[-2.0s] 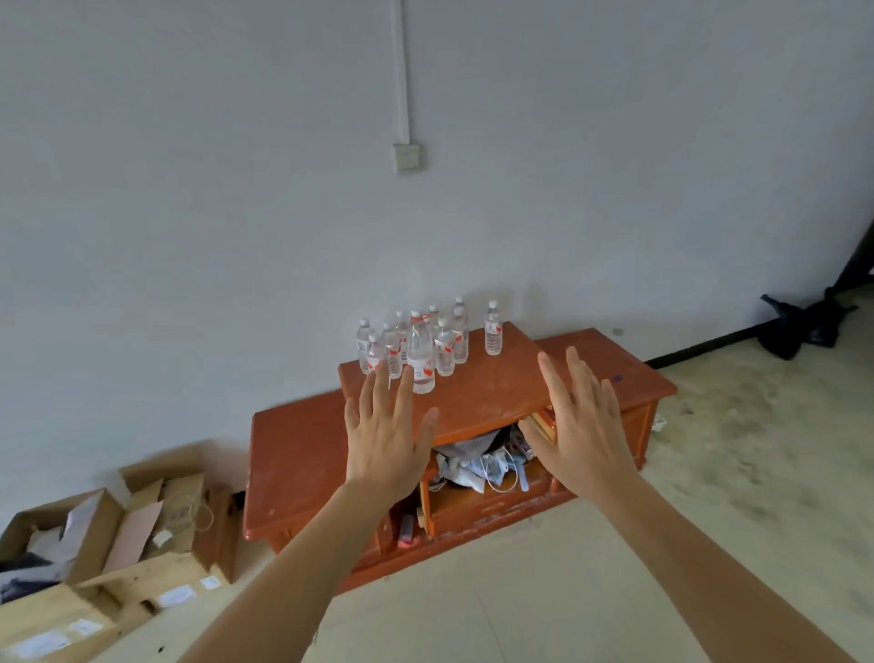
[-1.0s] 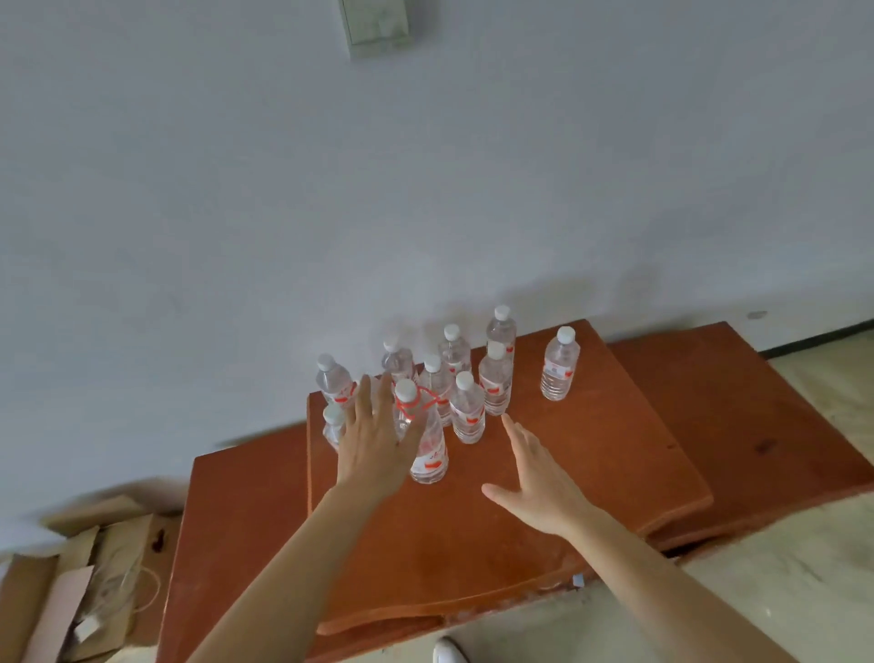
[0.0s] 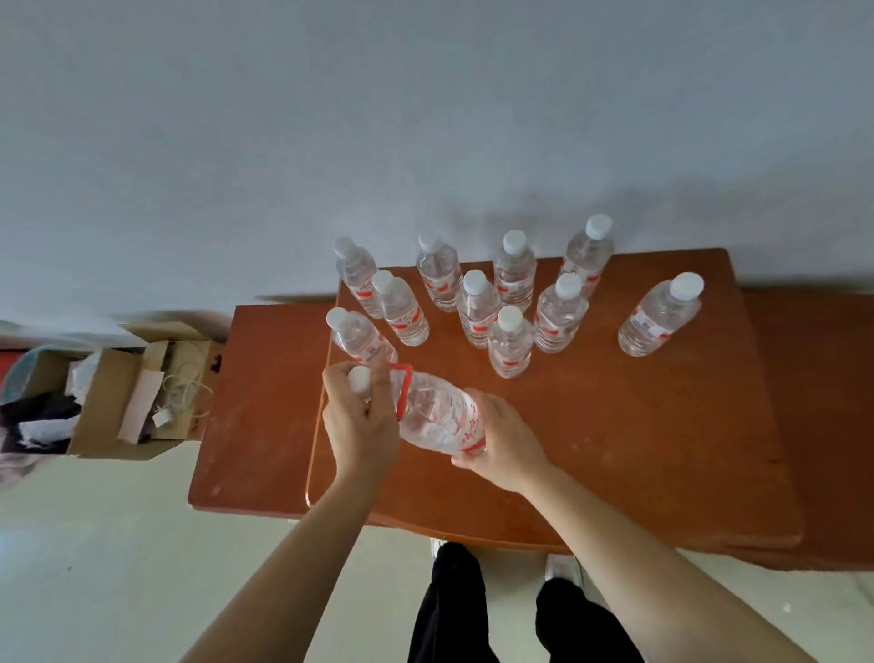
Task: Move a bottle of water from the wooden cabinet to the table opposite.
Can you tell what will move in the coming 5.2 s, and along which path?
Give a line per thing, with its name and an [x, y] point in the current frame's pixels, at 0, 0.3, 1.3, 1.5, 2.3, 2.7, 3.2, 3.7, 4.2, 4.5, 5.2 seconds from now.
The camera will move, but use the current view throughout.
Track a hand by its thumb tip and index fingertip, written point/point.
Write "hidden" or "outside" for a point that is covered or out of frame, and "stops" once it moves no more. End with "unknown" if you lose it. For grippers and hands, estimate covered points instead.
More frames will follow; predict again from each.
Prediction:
large water bottle with white cap and red handle: [430, 411] [432, 436] outside outside hidden hidden hidden hidden hidden hidden hidden
left hand: [380, 358]/[367, 369] [334, 417]/[332, 432] outside unknown
right hand: [445, 456]/[462, 388] [463, 491]/[476, 413] outside unknown

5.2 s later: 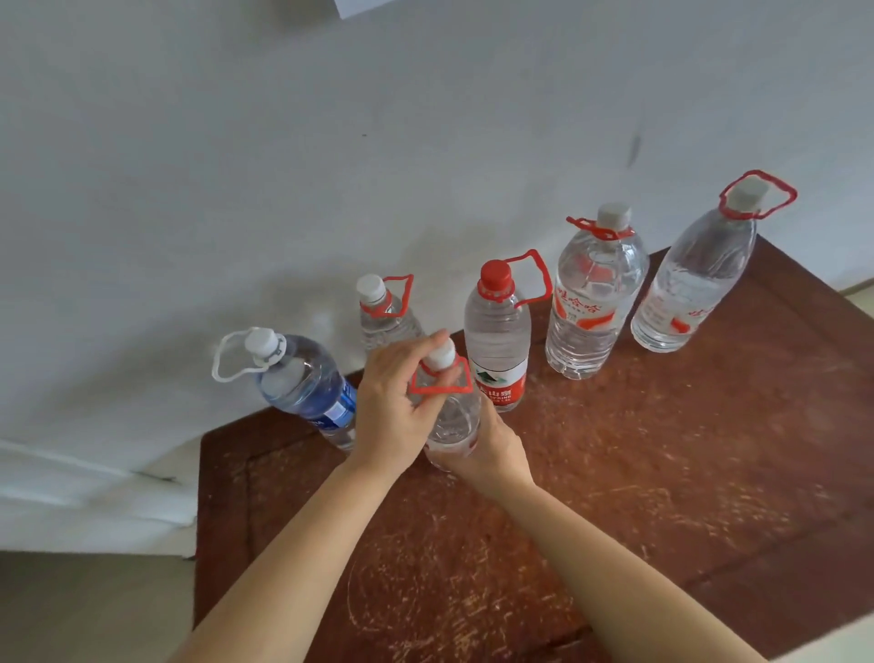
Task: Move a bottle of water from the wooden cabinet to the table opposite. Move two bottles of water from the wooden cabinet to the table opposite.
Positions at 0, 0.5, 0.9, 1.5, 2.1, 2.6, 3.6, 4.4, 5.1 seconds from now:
left hand: [456, 376]/[441, 337] [407, 448]/[387, 378] outside/[583, 599] unknown
right hand: [427, 452]/[464, 392] [472, 504]/[510, 448] outside unknown

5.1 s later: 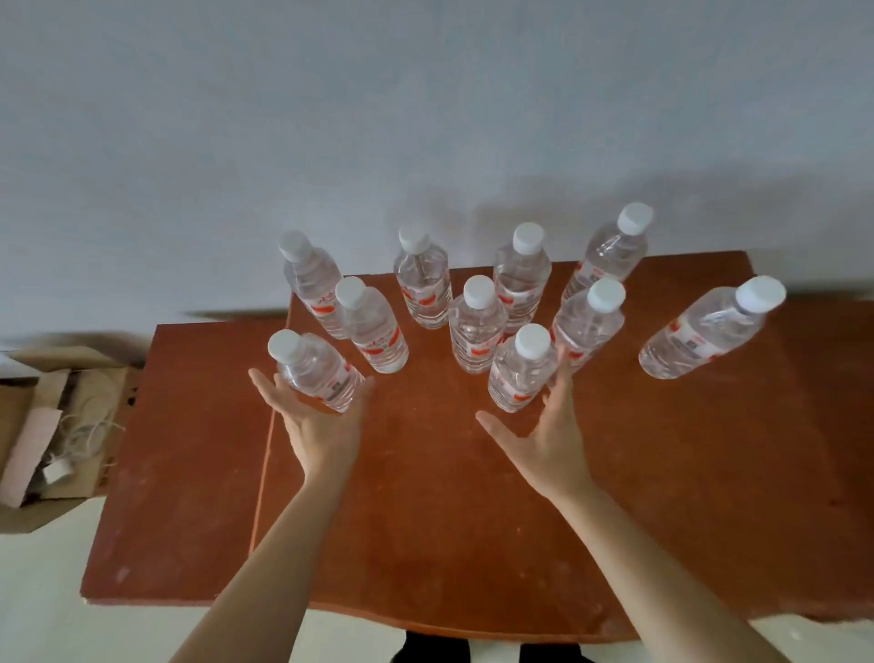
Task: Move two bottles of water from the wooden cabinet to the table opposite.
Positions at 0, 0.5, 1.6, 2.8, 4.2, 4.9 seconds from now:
small water bottle with white cap: [317, 369] [326, 457] hidden hidden hidden hidden
small water bottle with white cap: [520, 368] [523, 439] hidden hidden hidden hidden
left hand: [377, 379]/[256, 365] [370, 470]/[313, 442] unknown
right hand: [478, 412]/[556, 342] [487, 462]/[535, 416] unknown

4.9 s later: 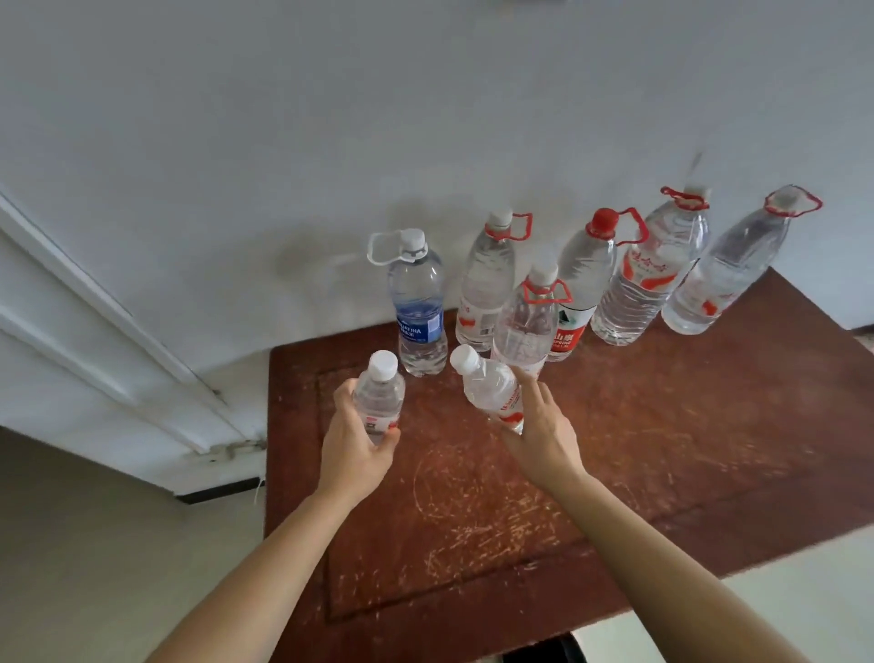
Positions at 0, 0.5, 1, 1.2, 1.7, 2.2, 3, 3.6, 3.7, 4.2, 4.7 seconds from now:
small water bottle with white cap: [493, 388] [463, 373] [471, 382] stops
left hand: [398, 428]/[363, 381] [414, 392]/[369, 362] [410, 410]/[362, 388] [415, 454]/[390, 436] [766, 527]/[759, 443] unknown
right hand: [486, 419]/[511, 364] [449, 396]/[477, 355] [458, 409]/[491, 359] [507, 449]/[540, 407] outside unknown

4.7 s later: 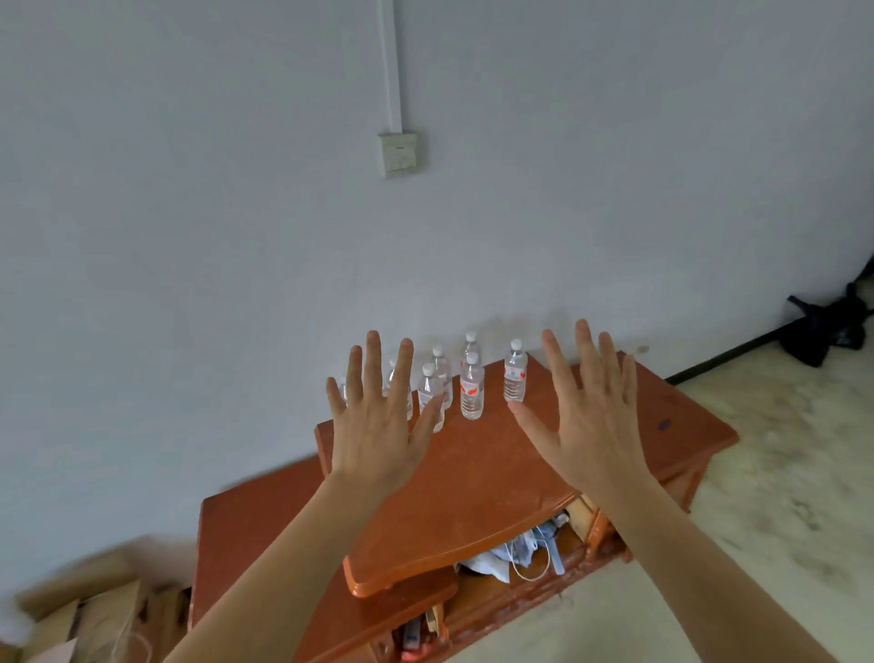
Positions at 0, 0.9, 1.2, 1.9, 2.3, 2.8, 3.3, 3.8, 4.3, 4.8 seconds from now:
small water bottle with white cap: [383, 414] [383, 414] [383, 414] [408, 451] [377, 458] outside hidden hidden hidden hidden
small water bottle with white cap: [471, 387] [471, 387] [471, 387] [475, 422] [442, 398] [234, 483] hidden hidden hidden hidden
left hand: [435, 395]/[403, 343] [417, 392]/[372, 390] [411, 405]/[367, 407] [430, 451]/[402, 445] [387, 478]/[352, 444] outside unknown
right hand: [515, 399]/[550, 332] [472, 378]/[500, 348] [463, 400]/[498, 375] [462, 431]/[478, 410] [435, 412]/[445, 386] [255, 505]/[224, 435] unknown

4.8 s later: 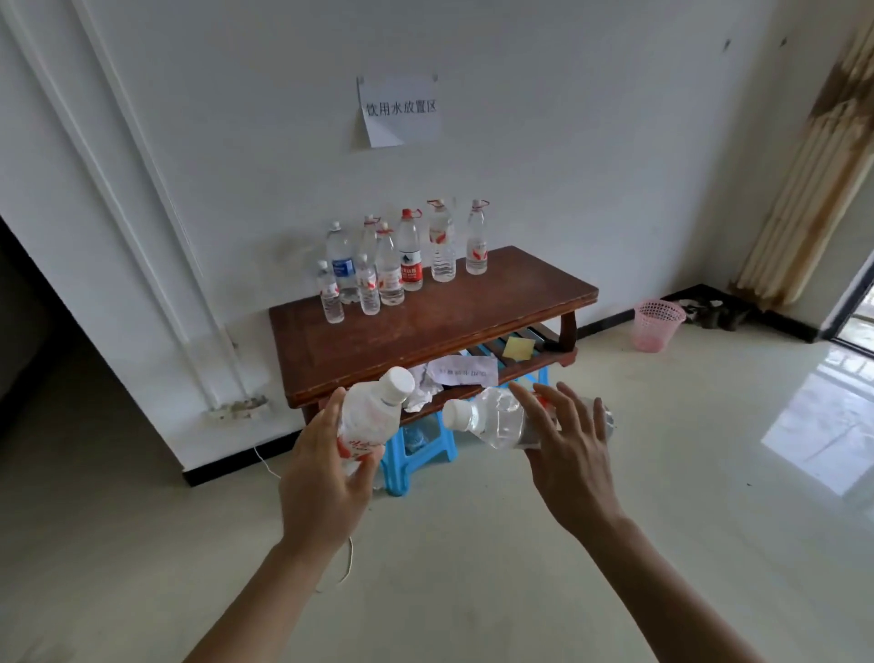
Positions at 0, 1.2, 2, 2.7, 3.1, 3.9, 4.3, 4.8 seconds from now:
small water bottle with white cap: [369, 416] [396, 255] [419, 268] [422, 257] [422, 257] hidden hidden hidden
small water bottle with white cap: [516, 417] [451, 254] [450, 258] [451, 258] [451, 258] hidden hidden hidden
left hand: [381, 445]/[340, 391] [411, 262]/[390, 252] [433, 269]/[418, 264] [430, 257]/[415, 251] [451, 248]/[445, 239] outside unknown
right hand: [526, 454]/[517, 386] [450, 268]/[456, 247] [445, 268]/[454, 254] [450, 252]/[463, 239] [484, 245]/[499, 233] outside unknown

